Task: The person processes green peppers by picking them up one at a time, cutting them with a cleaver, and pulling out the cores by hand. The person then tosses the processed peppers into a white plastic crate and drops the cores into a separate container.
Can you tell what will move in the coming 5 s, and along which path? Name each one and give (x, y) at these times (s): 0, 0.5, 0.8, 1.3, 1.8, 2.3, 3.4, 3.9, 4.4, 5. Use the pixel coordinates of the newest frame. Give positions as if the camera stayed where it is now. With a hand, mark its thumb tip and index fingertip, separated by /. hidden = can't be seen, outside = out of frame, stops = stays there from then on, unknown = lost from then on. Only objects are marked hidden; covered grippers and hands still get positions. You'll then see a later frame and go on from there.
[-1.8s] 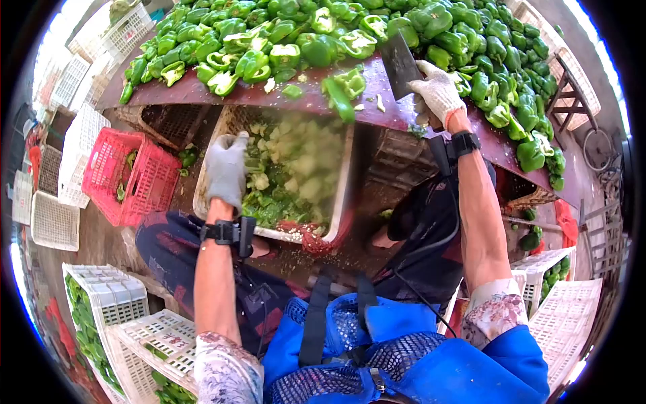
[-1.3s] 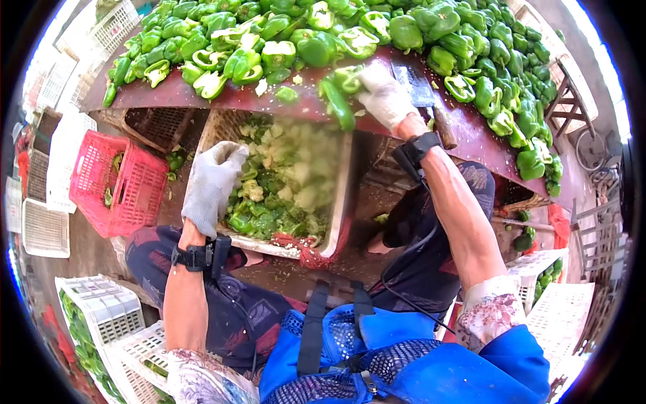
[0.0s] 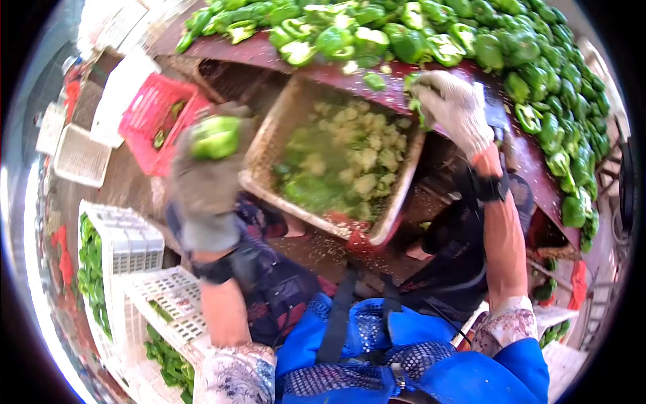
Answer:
long green pepper piece: (417, 99) (418, 89) (434, 84) (334, 168) (73, 272) hidden hidden hidden hidden hidden
large green pepper half: hidden hidden hidden hidden hidden hidden hidden hidden (444, 12) (448, 113)
dark green bell pepper: (408, 45) (408, 45) (408, 45) (408, 45) (408, 45) (408, 45) (417, 56) (433, 64) (449, 72) (449, 72)
green pepper half with white core: (370, 41) (370, 41) (370, 41) (370, 41) (370, 41) (370, 41) (370, 41) (388, 66) stops
left hand: (177, 138)/(204, 112) (80, 217)/(77, 169) (157, 134)/(180, 106) (304, 136)/(325, 138) (77, 270)/(70, 256) (87, 310)/(75, 276) (351, 41)/(320, 26) (375, 56)/(349, 36) (367, 46)/(349, 40) (422, 84)/(456, 91)
right hand: (420, 89)/(419, 83) (419, 101)/(426, 91) (447, 89)/(439, 80) (385, 131)/(378, 119) (367, 94)/(367, 74) (336, 96)/(343, 88) (427, 55)/(426, 46) (368, 1)/outside (451, 17)/(445, 10) (454, 93)/(450, 73)

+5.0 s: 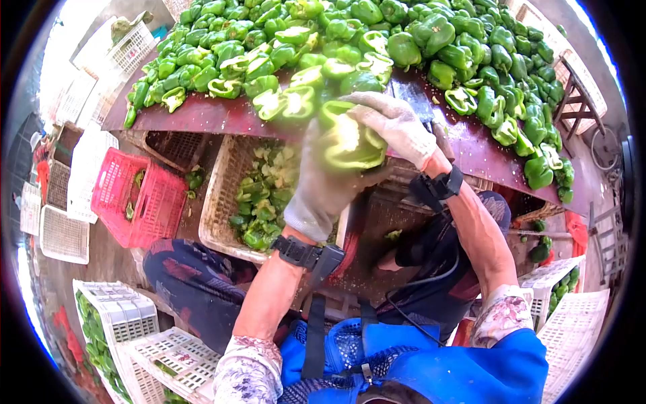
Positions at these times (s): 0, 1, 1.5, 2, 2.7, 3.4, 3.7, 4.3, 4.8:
cleaver with wooden handle: (416, 103) (416, 103) (416, 103) (416, 103) (416, 103) (416, 103) (418, 108) (427, 93) (290, 179)
large green pepper half: (350, 136) (277, 190) (256, 201) (258, 190) (270, 194) (278, 184) (285, 185) (290, 175) (272, 167)
left hand: (314, 119)/(354, 111) (262, 169)/(288, 159) (225, 191)/(253, 169) (276, 201)/(258, 171) (302, 210)/(240, 161) (278, 212)/(262, 174) (297, 211)/(271, 184) (295, 203)/(289, 199) (282, 201)/(274, 184)
right hand: (351, 114)/(344, 96) (303, 203)/(280, 183) (312, 146)/(300, 129) (266, 200)/(267, 204) (278, 196)/(285, 177) (342, 171)/(340, 140) (429, 135)/(443, 114) (424, 140)/(424, 125) (353, 204)/(343, 185)

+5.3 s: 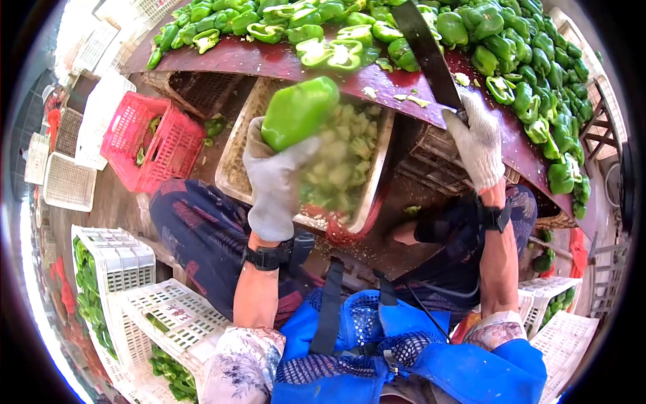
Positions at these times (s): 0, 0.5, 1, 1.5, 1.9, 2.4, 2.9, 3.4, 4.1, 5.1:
cleaver with wooden handle: (432, 61) (313, 141) (395, 57) (460, 80) (468, 99) (468, 99) (468, 99) (468, 99) (468, 99) (475, 84)
large green pepper half: (300, 112) (319, 103) (312, 122) (297, 123) (167, 94) (443, 110) (341, 151) (354, 95) hidden hidden
dark green bell pepper: (406, 55) (406, 55) (406, 55) (406, 55) (406, 55) (406, 55) (406, 55) (406, 55) (406, 55) (420, 59)
left hand: (316, 140)/(294, 110) (283, 142)/(304, 128) (292, 141)/(303, 117) (256, 138)/(288, 114) (231, 132)/(209, 87) (337, 125)/(335, 90) (300, 153)/(344, 127) (339, 143)/(325, 100) (253, 148)/(276, 137) (408, 51)/(403, 45)
right hand: (445, 114)/(449, 100) (387, 155)/(369, 130) (440, 99)/(435, 82) (468, 103)/(479, 93) (429, 74)/(404, 62) (471, 74)/(429, 50) (347, 113)/(343, 96) (321, 127)/(328, 87) (285, 95)/(299, 87) (482, 123)/(484, 110)

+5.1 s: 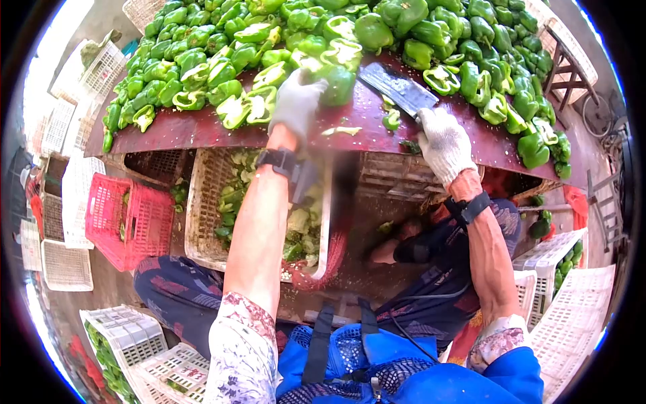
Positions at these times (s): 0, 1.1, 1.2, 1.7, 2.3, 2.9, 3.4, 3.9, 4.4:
cleaver with wooden handle: (403, 92) (407, 93) (407, 93) (407, 93) (429, 95) (463, 70) (401, 76) (369, 100) (359, 128)
dark green bell pepper: (336, 85) (342, 108) (333, 112) (352, 82) (371, 84) (359, 86) (347, 114) (324, 128) (329, 122)
left hand: (322, 80)/(318, 73) (312, 94)/(327, 92) (314, 107)/(320, 98) (265, 131)/(285, 121) (373, 97)/(350, 64) (340, 80)/(359, 72) (364, 136)/(341, 97) (333, 139)/(313, 117) (348, 134)/(319, 113)
right hand: (426, 128)/(423, 113) (367, 106)/(358, 84) (353, 109)/(346, 81) (369, 94)/(371, 66) (445, 127)/(451, 118) (454, 126)/(454, 103) (403, 136)/(401, 122) (391, 152)/(393, 133) (396, 171)/(398, 150)

